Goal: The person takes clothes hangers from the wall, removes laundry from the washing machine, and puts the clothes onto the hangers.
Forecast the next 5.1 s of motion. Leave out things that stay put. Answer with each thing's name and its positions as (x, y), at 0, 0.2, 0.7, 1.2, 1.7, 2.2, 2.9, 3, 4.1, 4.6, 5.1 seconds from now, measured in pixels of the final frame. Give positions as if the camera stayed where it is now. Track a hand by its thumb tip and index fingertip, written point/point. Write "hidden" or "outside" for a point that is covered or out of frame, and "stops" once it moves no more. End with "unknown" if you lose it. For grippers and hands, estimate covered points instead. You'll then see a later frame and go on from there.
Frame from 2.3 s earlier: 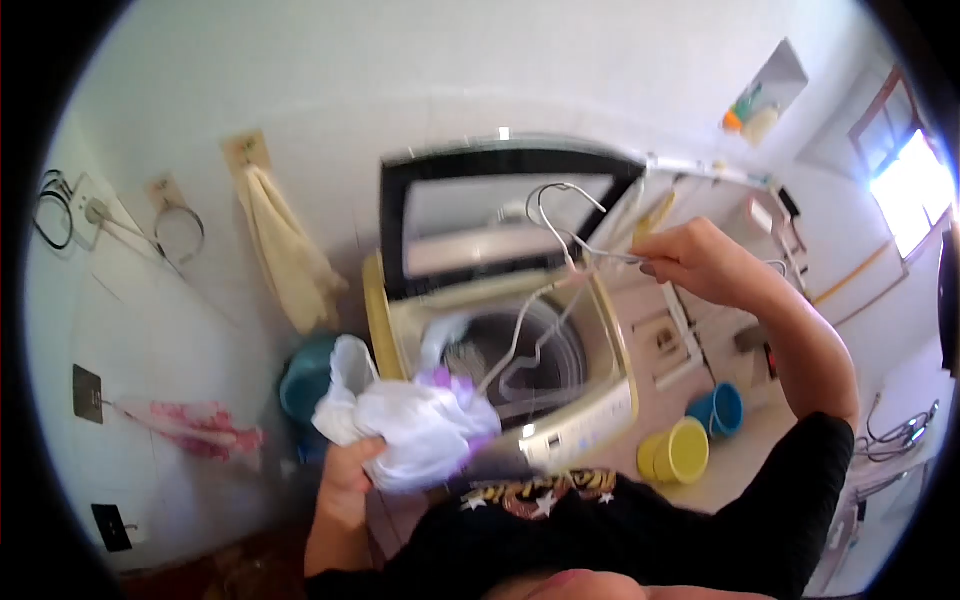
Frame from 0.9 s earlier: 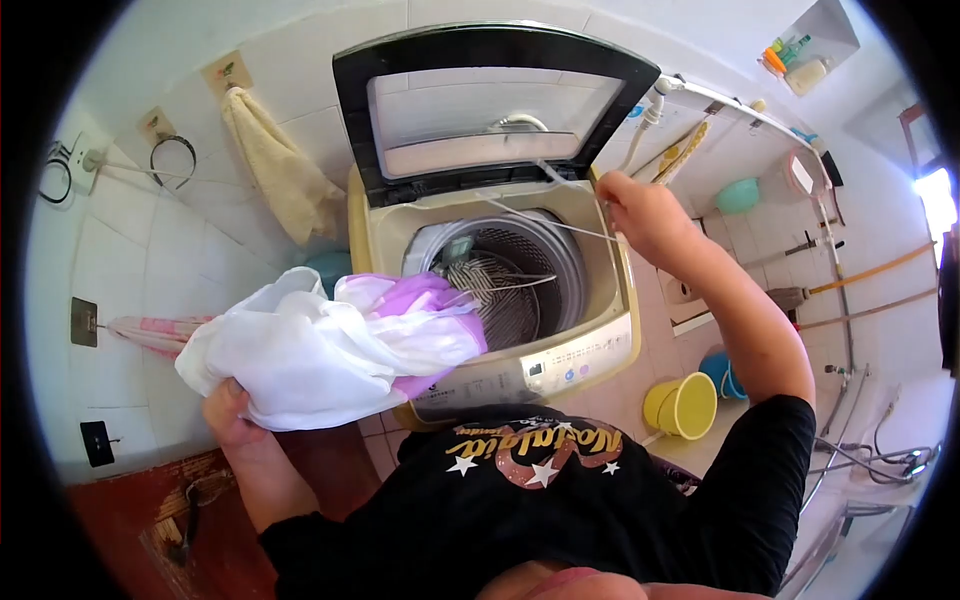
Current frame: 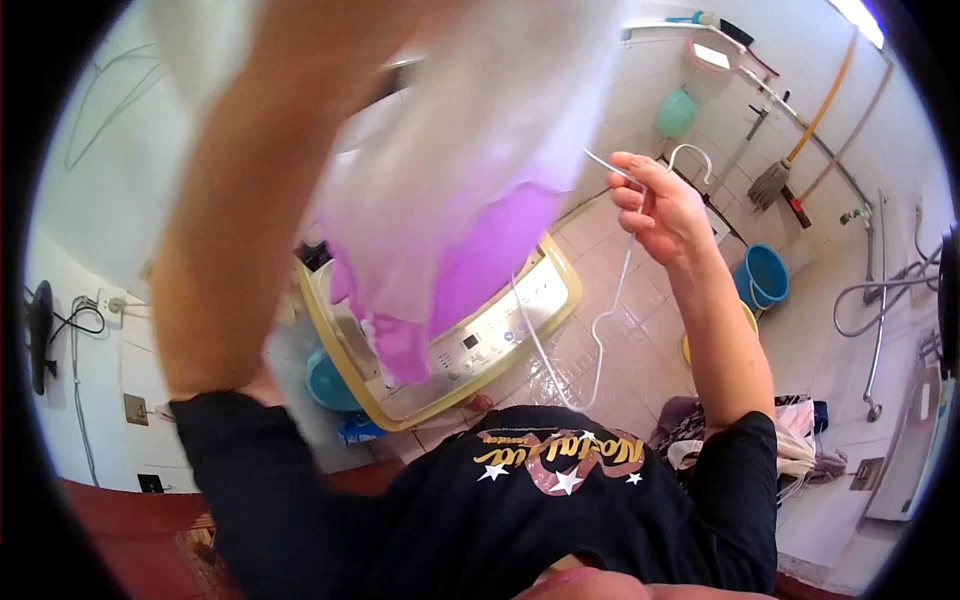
white and purple garment: (450, 187) (561, 184) (650, 313) (643, 303) (688, 307) (708, 303) (700, 355) (707, 348) (698, 381) (720, 437) (707, 463)
white notched wire hanger: (600, 255) (669, 309) (713, 276) (775, 290) (823, 314) (810, 312) (794, 312) (798, 313) (759, 368) (803, 455) (795, 455)
left hand: outside (731, 207)/(732, 184) (747, 377)/(750, 368) (695, 253)/(703, 216) (763, 178)/(752, 192) (722, 316)/(716, 288) (739, 345)/(735, 325) (721, 276)/(712, 261) (712, 427)/(719, 410) (702, 466)/(716, 453) (669, 423)/(677, 412)
right hand: (640, 161)/(624, 158) (724, 195)/(715, 188) (745, 245)/(734, 225) (812, 245)/(800, 223) (858, 268)/(845, 252) (842, 270)/(832, 252) (807, 270)/(800, 264) (815, 274)/(807, 268) (778, 335)/(779, 338) (831, 457)/(821, 455) (813, 455)/(799, 459)

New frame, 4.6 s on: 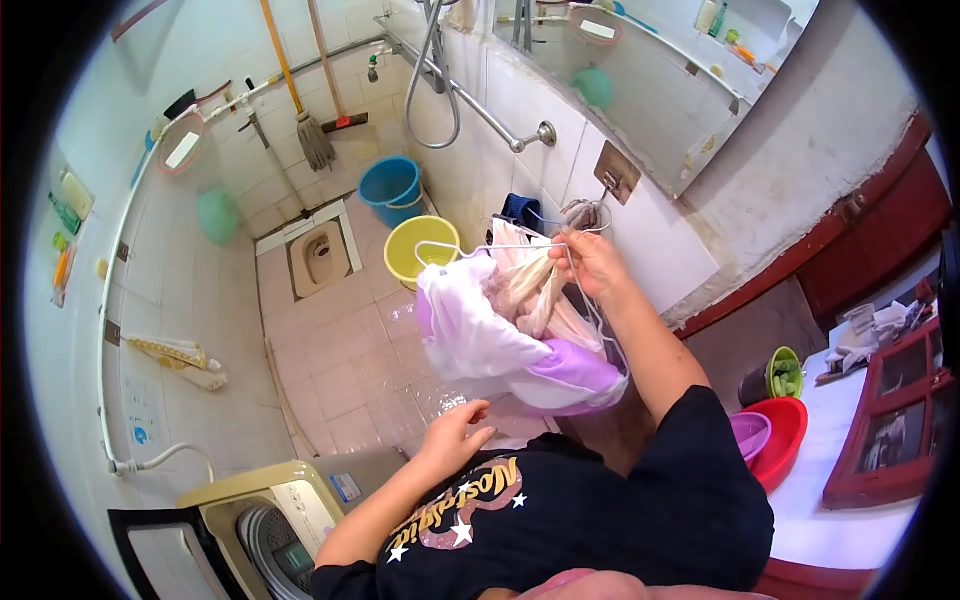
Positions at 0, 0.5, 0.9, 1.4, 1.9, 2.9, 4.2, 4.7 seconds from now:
white and purple garment: (495, 345) (531, 350) (531, 324) (511, 335) stops
white notched wire hanger: (543, 270) (546, 265) (590, 283) hidden hidden hidden hidden hidden
white rounded wire hanger: hidden hidden hidden (262, 539) (262, 539) (292, 566) (249, 296) (263, 306)
striped shirt: hidden hidden (347, 519) (347, 519) (333, 521) (302, 574) (190, 510) (221, 468)
left hand: (492, 432)/(486, 406) (435, 448)/(428, 431) (265, 546)/(265, 543) (331, 525)/(323, 518) (342, 548)/(346, 549) (292, 569)/(296, 568) (104, 425)/(103, 403) (114, 281)/(93, 233)
right hand: (565, 227)/(557, 239) (557, 240)/(554, 260) (574, 237)/(594, 230) (456, 423)/(468, 422) (454, 450)/(463, 450) (369, 497)/(376, 493) (184, 255)/(179, 250) (140, 210)/(130, 225)

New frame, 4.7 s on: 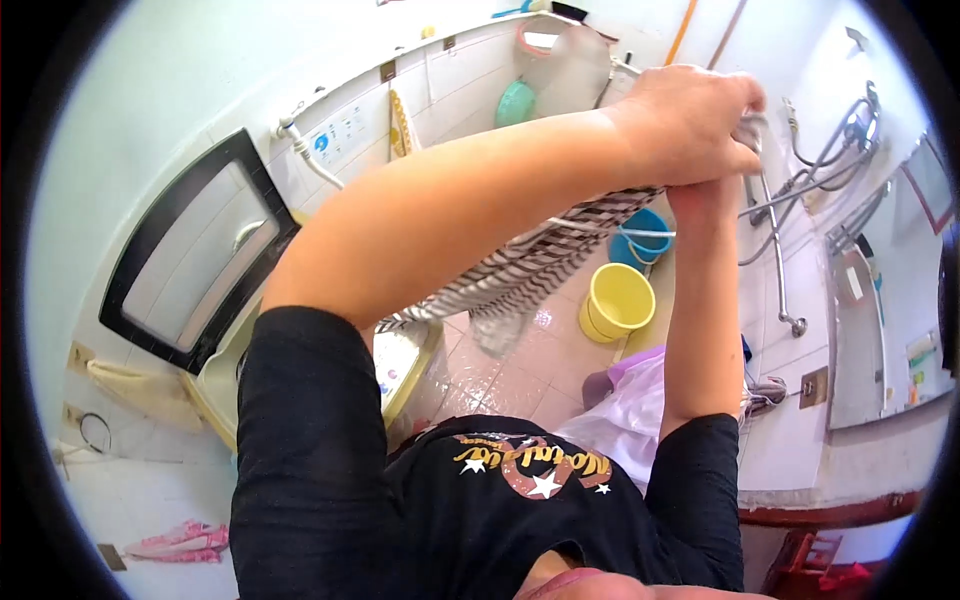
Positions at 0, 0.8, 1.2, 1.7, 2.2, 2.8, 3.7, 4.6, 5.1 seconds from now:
white rounded wire hanger: (638, 228) (745, 215) (737, 210) hidden hidden (710, 209) (673, 247) (642, 193) (643, 222)
striped shirt: (533, 262) (669, 254) (651, 274) hidden hidden (572, 268) (603, 292) (612, 295) (636, 302)
left hand: (738, 143)/(735, 97) (612, 227)/(628, 200) (572, 289)/(596, 238) unknown
right hand: (715, 113)/(694, 102) (809, 151)/(799, 145) (797, 156)/(787, 156) unknown

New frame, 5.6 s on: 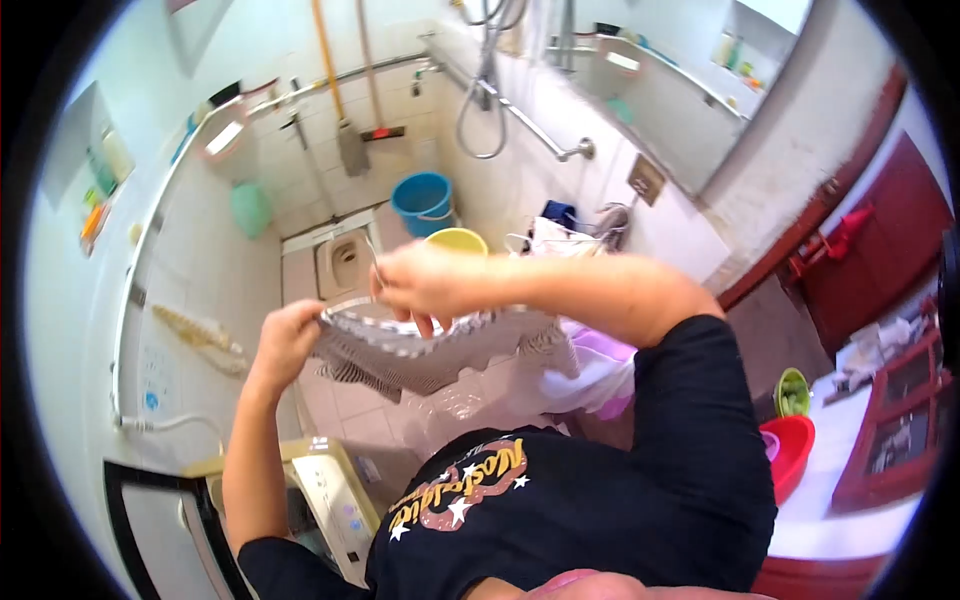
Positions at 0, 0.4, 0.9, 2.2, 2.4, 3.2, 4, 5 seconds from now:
white rounded wire hanger: (413, 318) (555, 264) (591, 270) hidden hidden hidden hidden hidden
striped shirt: (450, 348) (524, 355) (567, 320) hidden hidden (564, 316) stops
green wire hanger: hidden hidden hidden hidden hidden (265, 593) (490, 462) (450, 493)
colorful patterned shirt: hidden hidden hidden (334, 556) (334, 556) (334, 556) (352, 521) (297, 569)
left hand: (313, 322)/(319, 307) (366, 360)/(356, 335) (392, 412)/(385, 391) unknown
right hand: (390, 296)/(389, 297) (574, 250)/(574, 261) (603, 248)/(613, 257) (375, 457)/(379, 442) (375, 472)/(372, 456) (318, 488)/(302, 476) (443, 460)/(444, 465) (469, 485)/(468, 489)

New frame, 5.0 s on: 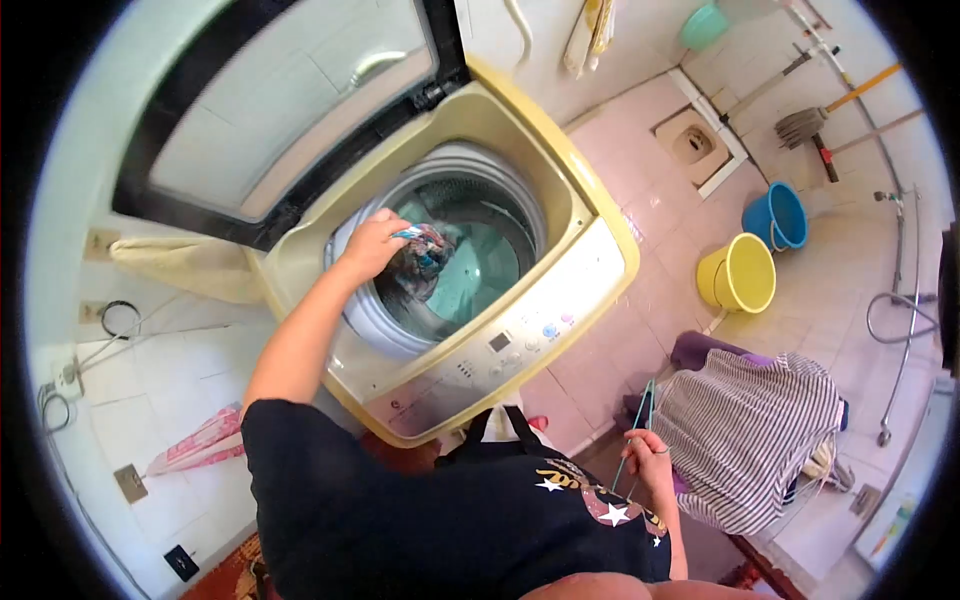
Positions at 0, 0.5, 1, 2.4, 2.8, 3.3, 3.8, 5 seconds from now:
green wire hanger: (638, 435) (815, 473) (873, 547) hidden (771, 589) outside (818, 578) (810, 542)
colorful patterned shirt: (417, 258) hidden hidden (823, 591) outside hidden hidden outside
right hand: (636, 438)/(628, 436) (715, 515)/(757, 477) (842, 556)/(848, 547) unknown

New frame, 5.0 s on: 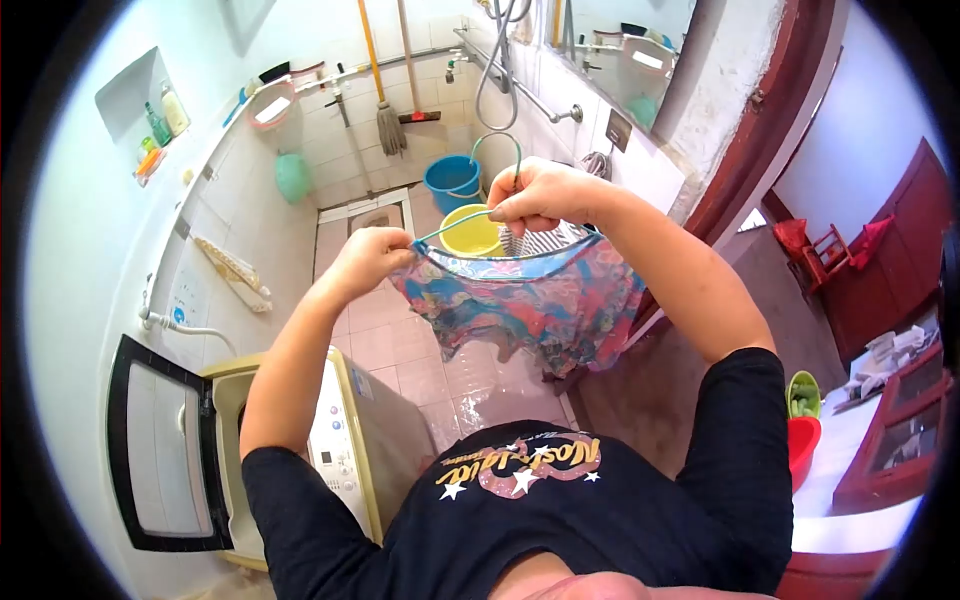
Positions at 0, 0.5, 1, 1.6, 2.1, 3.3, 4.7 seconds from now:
white and purple garment: (606, 355) (606, 355) (606, 355) (606, 355) (553, 302) (477, 340) (438, 391)
white notched wire hanger: hidden hidden hidden (609, 202) (586, 204) (497, 220) (507, 227)
white rounded wire hanger: hidden hidden (579, 217) (524, 234) (498, 248) (467, 242) (499, 264)
striped shirt: (543, 240) (543, 240) (563, 247) (573, 250) (560, 241) (515, 218) (534, 236)
green wire hanger: (502, 237) (463, 260) (435, 277) (520, 215) (497, 245) (462, 236) hidden
colorful patterned shirt: (525, 300) (428, 347) (442, 306) (523, 278) (504, 282) (459, 277) hidden
bunch of assorted clothes on hangers: (574, 199) (574, 199) (574, 199) (574, 199) (574, 199) (570, 241) (461, 247)
left hand: (412, 257)/(411, 253) (431, 273)/(434, 268) (437, 228)/(442, 217) (520, 186)/(526, 192) (492, 201)/(501, 201) (439, 234)/(444, 235) (453, 213)/(443, 183)
right hand: (495, 217)/(495, 221) (419, 292)/(419, 298) (593, 208)/(595, 211) (507, 258)/(512, 264) (587, 224)/(592, 223) (587, 215)/(591, 213) (469, 238)/(456, 264)

